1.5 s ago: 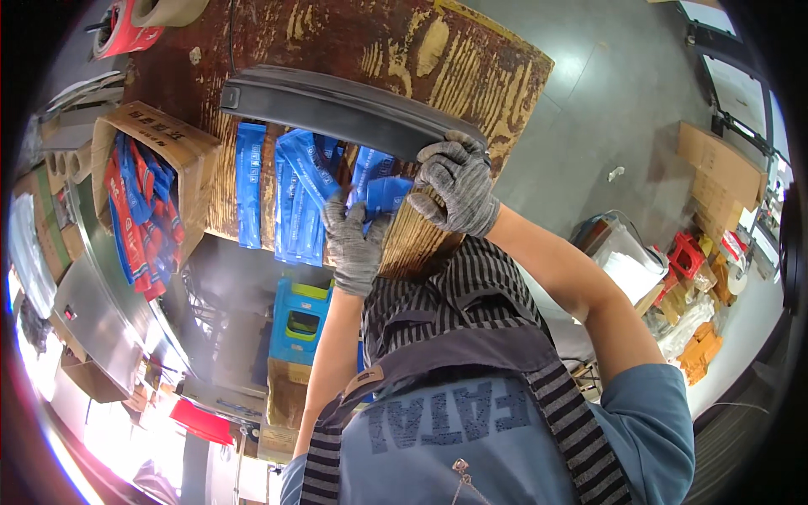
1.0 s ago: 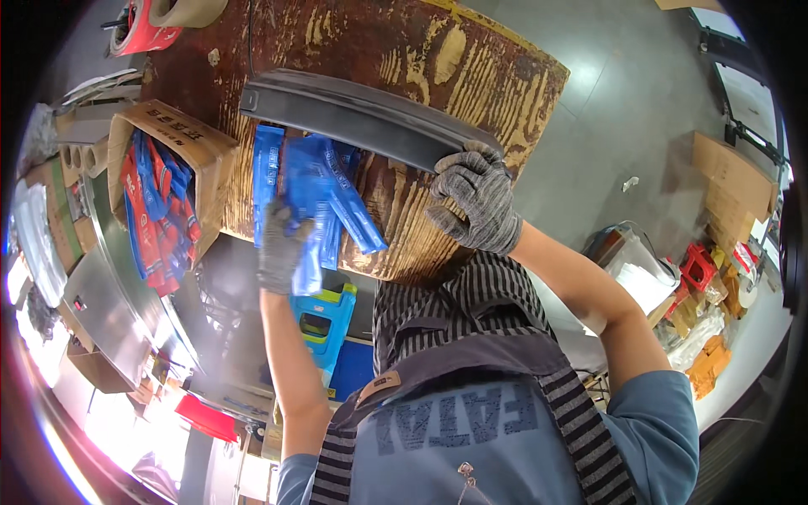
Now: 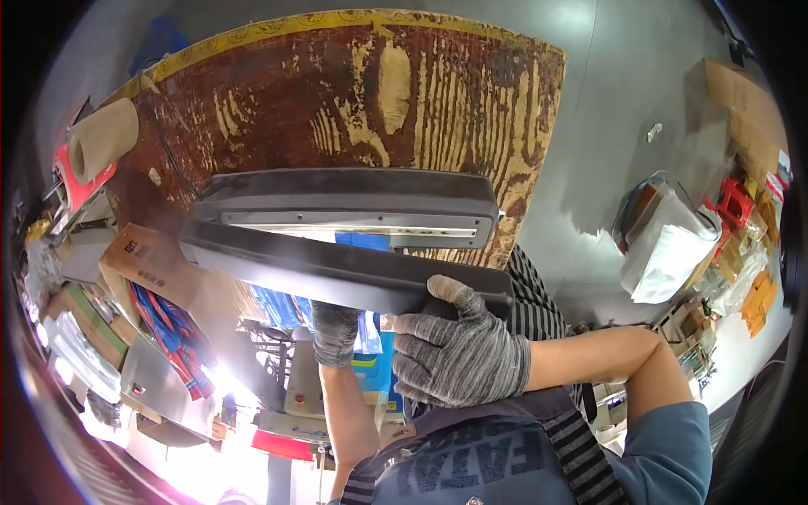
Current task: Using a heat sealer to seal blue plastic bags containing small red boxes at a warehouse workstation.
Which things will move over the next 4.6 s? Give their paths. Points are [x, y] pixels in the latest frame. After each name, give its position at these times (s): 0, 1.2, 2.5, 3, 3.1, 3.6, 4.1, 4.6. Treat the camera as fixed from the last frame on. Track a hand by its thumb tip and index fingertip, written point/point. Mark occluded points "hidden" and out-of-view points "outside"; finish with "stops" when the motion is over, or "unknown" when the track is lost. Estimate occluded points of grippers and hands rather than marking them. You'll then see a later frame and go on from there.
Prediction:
black heat sealer: [347, 271] [318, 220] [316, 232] [316, 229] [317, 229] [321, 229] [323, 228] [319, 253]
blue plastic bag: [366, 284] [339, 322] [339, 322] [339, 322] [339, 322] [339, 322] [339, 322] [341, 279]
blue plastic bag: hidden hidden [405, 305] [400, 321] [400, 316] [399, 321] [397, 315] [394, 280]
left hand: [355, 287]/[337, 264] [183, 341]/[177, 328] [436, 314]/[420, 313] [391, 300]/[388, 295] [390, 295]/[385, 292] [395, 298]/[384, 293] [401, 305]/[387, 286] [410, 287]/[376, 251]
right hand: [416, 381]/[412, 363] [423, 321]/[436, 298] [423, 321]/[418, 289] [421, 301]/[421, 291] [422, 297]/[420, 289] [420, 292]/[424, 291] [421, 291]/[426, 290] [414, 336]/[412, 322]

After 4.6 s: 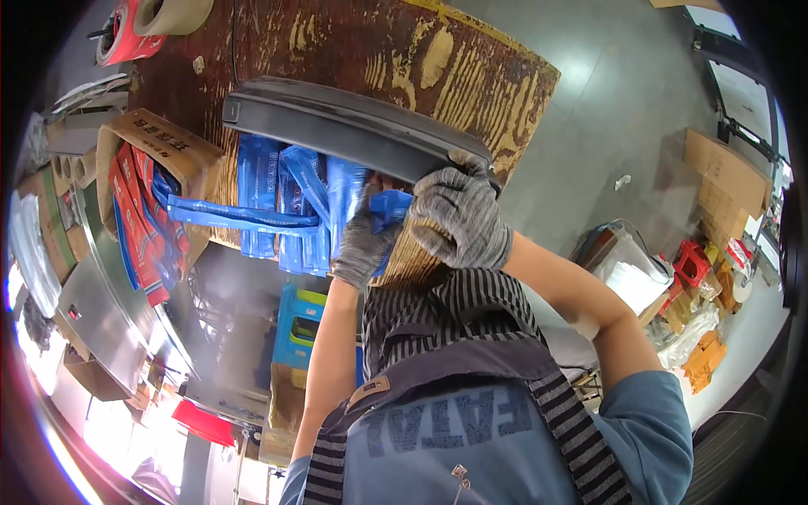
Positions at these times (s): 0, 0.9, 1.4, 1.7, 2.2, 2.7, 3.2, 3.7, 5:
black heat sealer: [361, 136] [366, 173] [352, 177] [355, 138] [357, 131] [362, 136] stops
blue plastic bag: [345, 196] hidden hidden [316, 184] stops
blue plastic bag: [389, 212] [361, 215] [360, 240] [365, 198] [362, 202] [362, 202] [362, 202] [362, 202] [351, 206]
blue plastic bag: [242, 217] [242, 217] [242, 217] [242, 217] [227, 241] [388, 242] [409, 230] [410, 232] [392, 228]
left hand: [398, 227]/[375, 189] [347, 230]/[354, 207] [364, 220]/[366, 198] [378, 202]/[359, 177] [278, 235]/[278, 227] [408, 261]/[393, 231] [411, 226]/[404, 208] [413, 225]/[408, 213] [403, 223]/[393, 201]
right hand: [417, 233]/[420, 216] [423, 270]/[417, 262] [422, 245]/[413, 224] [417, 248]/[424, 225] [418, 241]/[429, 218] [422, 254]/[424, 217] [422, 225]/[422, 209] [421, 216]/[425, 208] [414, 233]/[418, 205]

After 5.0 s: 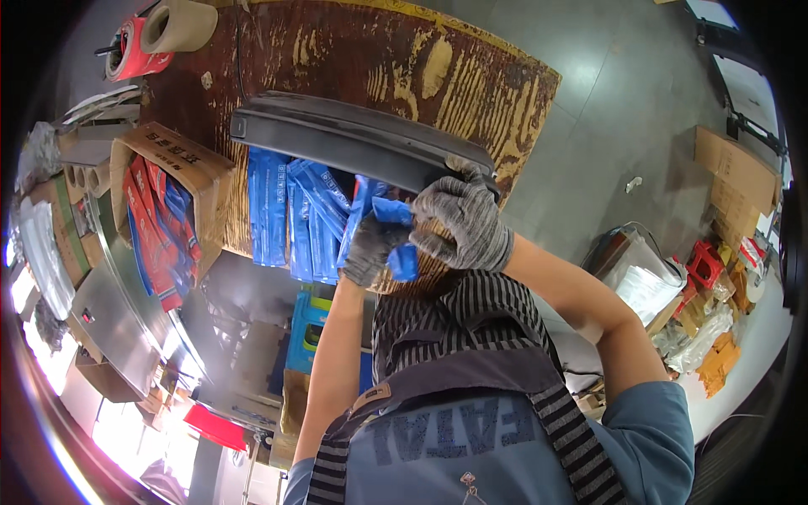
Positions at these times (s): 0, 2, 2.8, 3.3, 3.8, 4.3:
blue plastic bag: [357, 217] [287, 213] stops
blue plastic bag: [398, 237] [366, 214] [366, 214] [366, 214] [366, 214] [368, 220]
blue plastic bag: hidden hidden [318, 266] [406, 239] [400, 232] [413, 233]
left hand: [408, 233]/[398, 211] [203, 217]/[187, 208] [320, 257]/[314, 253] [409, 236]/[407, 225] [416, 247]/[408, 219] [419, 247]/[407, 212]
right hand: [416, 242]/[419, 215] [419, 245]/[431, 222] [419, 242]/[425, 221] [422, 237]/[422, 218] [423, 224]/[425, 218] [420, 243]/[424, 221]

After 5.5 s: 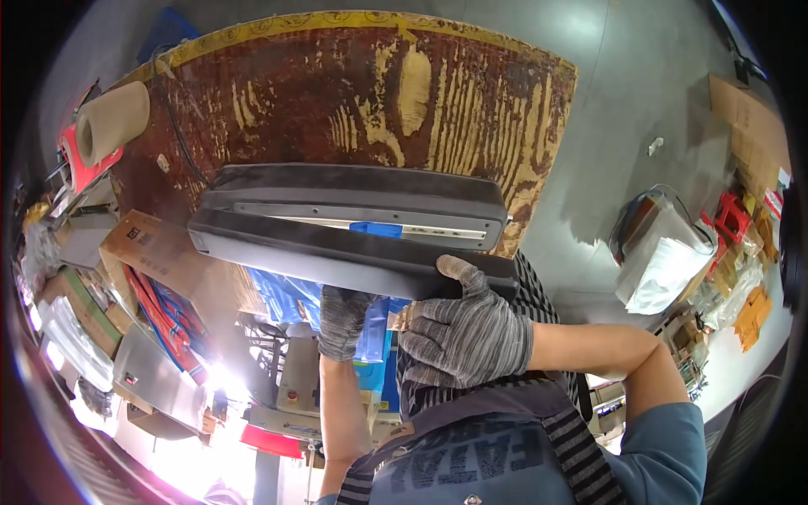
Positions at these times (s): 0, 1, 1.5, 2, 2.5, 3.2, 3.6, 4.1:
black heat sealer: [353, 260] [332, 212] [327, 208] [339, 208] [329, 226] [334, 219] [334, 234] [348, 256]
blue plastic bag: [375, 284] [364, 291] [364, 291] [364, 291] [364, 291] [364, 291] [366, 285] [295, 290]
blue plastic bag: hidden hidden hidden [147, 370] [399, 311] [409, 300] [425, 292] [380, 307]
left hand: [375, 286]/[355, 258] [178, 333]/[170, 324] [181, 319]/[169, 300] [160, 374]/[140, 359] [393, 320]/[393, 288] [420, 309]/[410, 284] [436, 297]/[414, 243] [375, 283]/[358, 251]
right hand: [419, 371]/[418, 341] [427, 325]/[439, 292] [427, 317]/[442, 288] [433, 318]/[444, 291] [419, 320]/[420, 295] [428, 295]/[431, 294] [419, 339]/[413, 306] [414, 377]/[412, 340]

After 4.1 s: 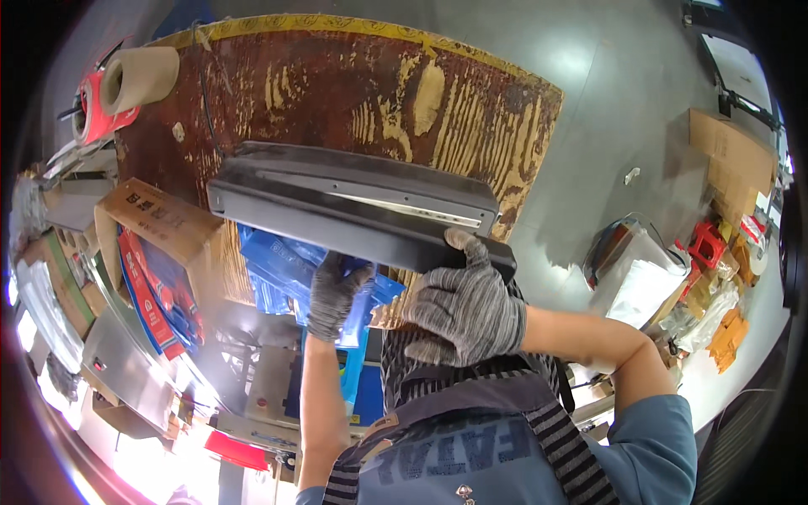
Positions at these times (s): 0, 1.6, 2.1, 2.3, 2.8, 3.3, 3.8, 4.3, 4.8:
black heat sealer: [360, 230] [353, 184] [359, 178] [357, 183] [354, 193] stops
blue plastic bag: [372, 297] [363, 272] stops
red and blue plastic bag: hidden hidden [94, 374] [249, 388] [396, 298] [402, 295] [400, 297] [400, 295] [408, 301]
left hand: [371, 272]/[356, 242] [161, 304]/[158, 290] [96, 392]/[91, 382] [268, 393]/[241, 364] [410, 299]/[399, 276] [398, 287]/[393, 281] [390, 284]/[382, 277] [415, 299]/[402, 275] [403, 308]/[396, 299]
right hand: [415, 348]/[414, 312] [426, 305]/[438, 273] [425, 302]/[433, 274] [424, 302]/[428, 273] [422, 282]/[424, 274] [422, 280]/[426, 275] [422, 277]/[426, 275] [421, 281]/[418, 276] [422, 276]/[425, 275]

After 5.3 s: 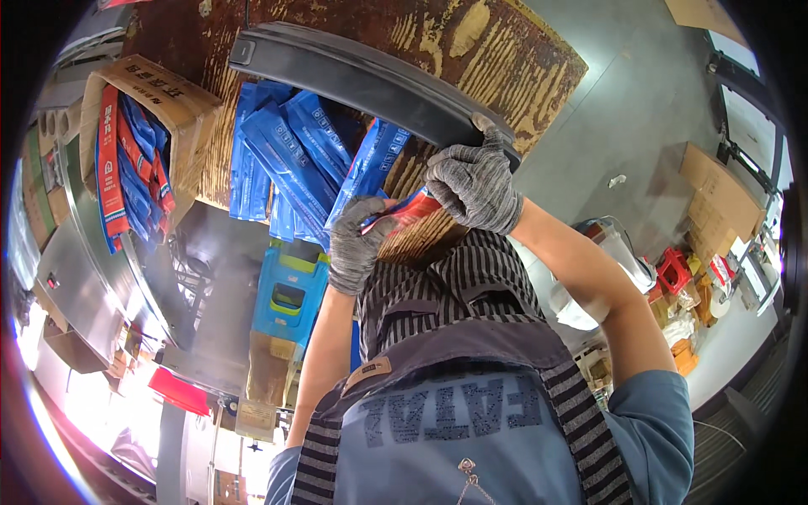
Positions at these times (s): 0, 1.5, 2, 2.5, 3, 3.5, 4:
black heat sealer: [376, 91] [377, 94] [389, 108] [396, 121] stops
blue plastic bag: [367, 173] [358, 176] [254, 187] stops
red and blue plastic bag: [404, 212] [403, 187] [374, 209] [391, 186] [390, 223] [377, 219] [372, 161]
left hand: [397, 221]/[391, 212] [407, 194]/[396, 161] [382, 183]/[384, 169] [402, 183]/[380, 156] [397, 240]/[374, 210] [383, 197]/[376, 173] [357, 215]/[352, 191]
right hand: [435, 180]/[438, 180] [424, 210]/[429, 181] [424, 230]/[434, 210] [399, 283]/[409, 239] [403, 202]/[408, 178] [418, 278]/[411, 247] [419, 254]/[399, 217]

